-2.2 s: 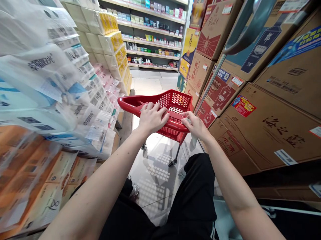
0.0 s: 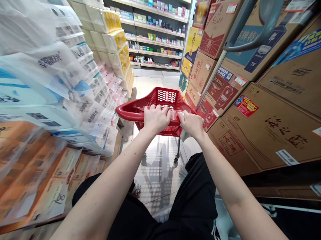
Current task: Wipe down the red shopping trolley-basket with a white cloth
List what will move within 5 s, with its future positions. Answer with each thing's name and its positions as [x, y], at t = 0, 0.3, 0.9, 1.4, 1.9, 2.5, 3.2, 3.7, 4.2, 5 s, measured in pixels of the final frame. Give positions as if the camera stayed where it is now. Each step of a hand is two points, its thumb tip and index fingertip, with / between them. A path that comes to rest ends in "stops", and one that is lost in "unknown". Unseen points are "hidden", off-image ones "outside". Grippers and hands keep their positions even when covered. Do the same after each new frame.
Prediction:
white cloth: [185, 131] [188, 133] [187, 130] [189, 130] [192, 126] [195, 124] [193, 123] stops
left hand: [172, 112]/[168, 111] [165, 110]/[162, 111] [162, 110]/[158, 112] [162, 110]/[158, 113] [166, 111]/[162, 114] [167, 111]/[163, 113] [158, 109]/[151, 117] [158, 109]/[152, 116] [157, 110]/[152, 117] [157, 112]/[151, 118]
right hand: [179, 114]/[183, 116] [180, 112]/[183, 118] [177, 108]/[179, 115] [175, 109]/[179, 114] [169, 110]/[172, 111] [169, 111]/[170, 111] [171, 105]/[173, 111] [168, 107]/[170, 111] stops

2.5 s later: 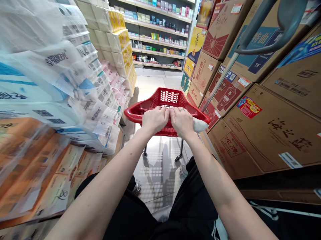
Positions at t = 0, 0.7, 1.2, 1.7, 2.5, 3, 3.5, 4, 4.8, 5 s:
red shopping trolley-basket: [167, 114] [167, 113] [168, 114] [168, 113] [169, 114] [170, 114] [172, 114] stops
white cloth: [198, 125] [196, 124] [197, 123] [197, 123] [194, 123] [196, 120] [194, 119] [195, 124] [197, 119] [197, 119]
left hand: [170, 112]/[166, 114] [161, 109]/[154, 117] [161, 109]/[155, 116] [160, 110]/[154, 117] [160, 112]/[153, 118] [161, 112]/[156, 118] [162, 111]/[157, 117] [166, 112]/[161, 118] [169, 111]/[164, 116] [166, 110]/[161, 117]
right hand: [172, 111]/[173, 112] [174, 105]/[175, 112] [171, 107]/[173, 112] [172, 106]/[173, 112] [170, 106]/[172, 112] [168, 110]/[169, 111] [165, 113]/[167, 111] [178, 104]/[178, 110] [175, 107]/[176, 111] [173, 108]/[173, 111]

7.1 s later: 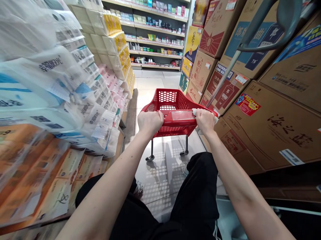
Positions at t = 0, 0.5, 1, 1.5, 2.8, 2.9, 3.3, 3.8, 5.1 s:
red shopping trolley-basket: [172, 114] [169, 114] [167, 113] [165, 114] [167, 113] [167, 113] [170, 112] [168, 112] [167, 113]
white cloth: [205, 119] [202, 119] [201, 112] [194, 116] [175, 116] [175, 116] [177, 117] [165, 120] [157, 126]
left hand: [160, 111]/[156, 118] [155, 112]/[151, 119] [154, 111]/[150, 118] [155, 112]/[151, 118] [162, 111]/[160, 104] [166, 115]/[165, 105] [166, 118]/[167, 113] [150, 115]/[156, 113] [156, 129]/[157, 120]
right hand: [199, 110]/[197, 116] [199, 111]/[199, 116] [204, 110]/[200, 112] [189, 111]/[187, 108] [169, 101]/[165, 98] unknown

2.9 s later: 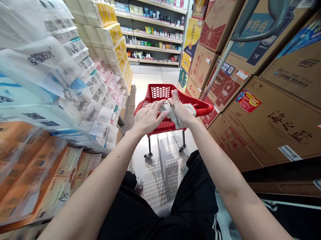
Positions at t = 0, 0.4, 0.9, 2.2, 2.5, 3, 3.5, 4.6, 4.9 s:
white cloth: [175, 113] [177, 114] [165, 117] [157, 122] [155, 125] [157, 125] [149, 128] [163, 124] [158, 129]
left hand: [166, 111]/[165, 101] [166, 115]/[167, 109] [150, 112]/[155, 109] [156, 126]/[157, 117] [155, 127]/[155, 118] [160, 127]/[160, 116] [146, 121]/[149, 117] [163, 117]/[157, 123] [152, 124]/[157, 120]

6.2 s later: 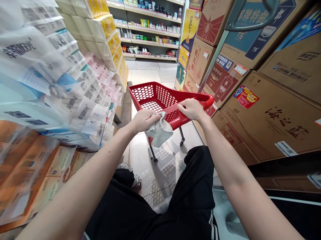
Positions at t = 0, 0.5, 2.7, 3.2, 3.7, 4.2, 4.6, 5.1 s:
red shopping trolley-basket: [162, 107] [160, 109] [151, 112] stops
white cloth: [160, 130] [153, 129] [166, 117] [164, 116] [166, 113] [167, 113] [167, 112] [165, 114]
left hand: [161, 115]/[153, 123] [149, 120]/[153, 124] [171, 112]/[162, 110] [167, 114]/[164, 108] [171, 115]/[170, 101] [169, 107]/[169, 101] [171, 106]/[168, 102] [167, 114]/[170, 103]
right hand: [180, 105]/[182, 112] [180, 106]/[182, 113] [176, 105]/[176, 111] [178, 101]/[179, 104] [175, 99]/[177, 104] stops

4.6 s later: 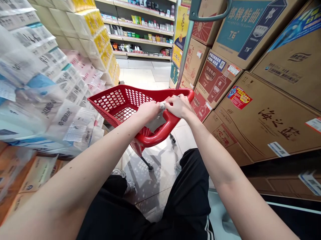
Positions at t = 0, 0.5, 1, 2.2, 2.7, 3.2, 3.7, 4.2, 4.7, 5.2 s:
left hand: [163, 110]/[160, 105] [157, 119]/[161, 107] [165, 114]/[165, 102] [161, 118]/[161, 106] [157, 120]/[159, 110] [162, 116]/[163, 105] [156, 119]/[158, 107] [165, 114]/[166, 104] [162, 120]/[164, 107] [169, 115]/[170, 109]

